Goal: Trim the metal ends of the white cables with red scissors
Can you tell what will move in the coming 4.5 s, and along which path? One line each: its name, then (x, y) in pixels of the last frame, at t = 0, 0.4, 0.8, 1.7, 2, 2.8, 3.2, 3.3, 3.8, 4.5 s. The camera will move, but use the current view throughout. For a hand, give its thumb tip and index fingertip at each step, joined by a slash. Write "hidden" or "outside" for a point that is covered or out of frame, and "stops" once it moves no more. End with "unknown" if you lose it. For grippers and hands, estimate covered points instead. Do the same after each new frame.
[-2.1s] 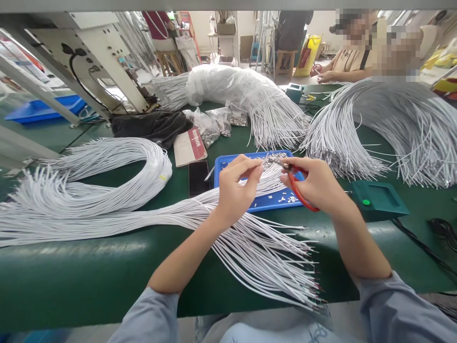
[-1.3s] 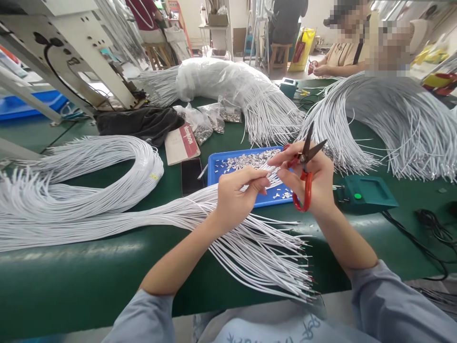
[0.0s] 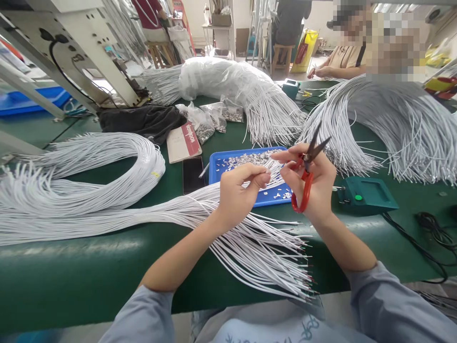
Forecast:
red-handled scissors: (306, 173) (303, 172) (304, 177) (329, 141) (341, 148) (396, 144) (350, 137) (331, 147) (322, 171) (312, 174)
white cable: (267, 171) (271, 174) (268, 175) (254, 175) (251, 176) hidden hidden hidden hidden hidden
white cable: hidden hidden hidden hidden hidden hidden (295, 203) (286, 190) (275, 174) (276, 172)
left hand: (273, 174)/(271, 181) (271, 175)/(274, 185) (269, 171)/(266, 177) (249, 188)/(251, 189) (239, 188)/(243, 189) (255, 173)/(257, 180) (298, 207)/(298, 212) (290, 198)/(293, 201) (273, 179)/(278, 185) (276, 181)/(278, 186)
right hand: (279, 168)/(288, 157) (275, 172)/(284, 160) (278, 169)/(287, 157) (304, 144)/(311, 136) (312, 153)/(318, 144) (367, 135)/(383, 125) (321, 143)/(331, 129) (299, 150)/(307, 141) (286, 176)/(297, 162) (284, 168)/(298, 158)

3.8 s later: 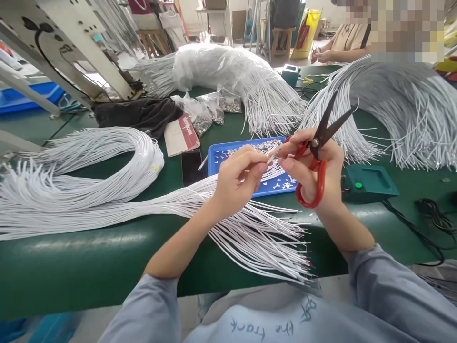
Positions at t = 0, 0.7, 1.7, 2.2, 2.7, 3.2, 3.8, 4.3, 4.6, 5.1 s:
red-handled scissors: (316, 154) (307, 160) (287, 162) (274, 165) (276, 170) (298, 159) (299, 163) (301, 161) (301, 157) (290, 165)
white cable: (269, 161) (271, 159) (257, 153) (254, 157) (257, 162) (265, 162) (269, 164) (270, 166) (271, 161) (265, 163)
left hand: (268, 166)/(273, 173) (272, 169)/(274, 173) (262, 158)/(262, 160) (260, 159)/(265, 160) (260, 162)/(265, 165) (267, 166)/(264, 168) (271, 168)/(269, 173) (273, 168)/(272, 174) (272, 168)/(269, 175) (274, 166)/(261, 175)
right hand: (280, 162)/(291, 147) (278, 155)/(292, 143) (268, 159)/(270, 144) (262, 169)/(254, 153) (264, 171)/(253, 156) (271, 160)/(277, 145) (271, 163)/(277, 152) (275, 160)/(281, 152) (277, 158)/(281, 144) (262, 166)/(273, 153)

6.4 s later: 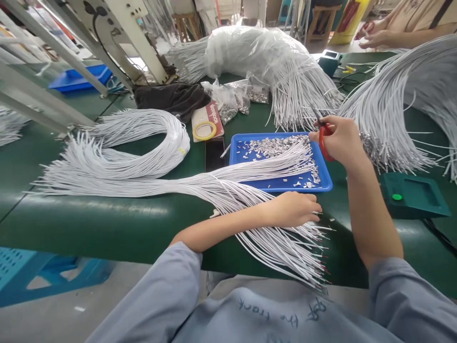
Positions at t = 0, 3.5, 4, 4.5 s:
red-handled scissors: (323, 133) (352, 205) (356, 207) (392, 214)
right hand: (310, 136)/(312, 129) (342, 196)/(343, 195) (343, 196)/(345, 194) (377, 201)/(377, 196)

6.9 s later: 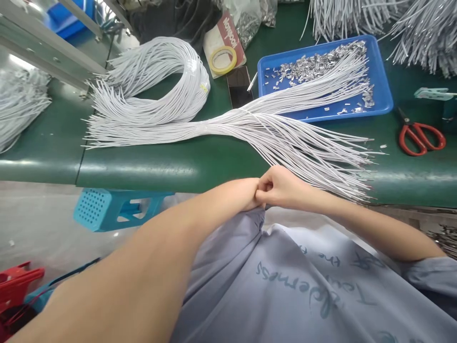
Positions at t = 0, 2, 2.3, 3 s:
right hand: (261, 199)/(268, 208) (257, 175)/(267, 180) (250, 165)/(266, 173) (258, 168)/(268, 173)

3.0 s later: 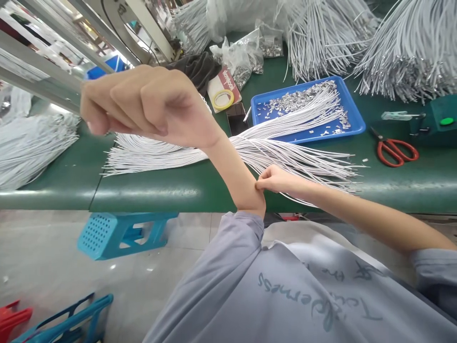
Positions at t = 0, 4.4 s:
right hand: (255, 185)/(264, 189) (275, 205)/(285, 206)

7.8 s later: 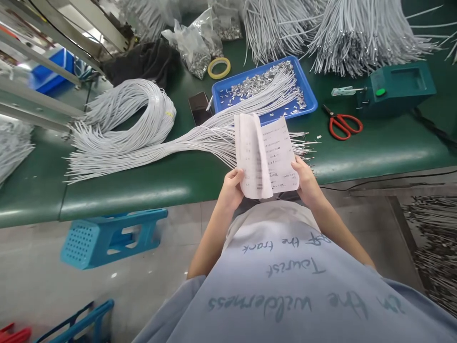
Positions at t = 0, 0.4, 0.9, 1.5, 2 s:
left hand: (243, 170)/(247, 172) (256, 174)/(252, 174) (251, 172)/(249, 173) (255, 178)/(253, 172) (232, 174)/(237, 171)
right hand: (290, 161)/(280, 153) (274, 171)/(280, 151) (275, 169)/(282, 151) (254, 185)/(263, 167) (294, 165)/(293, 173)

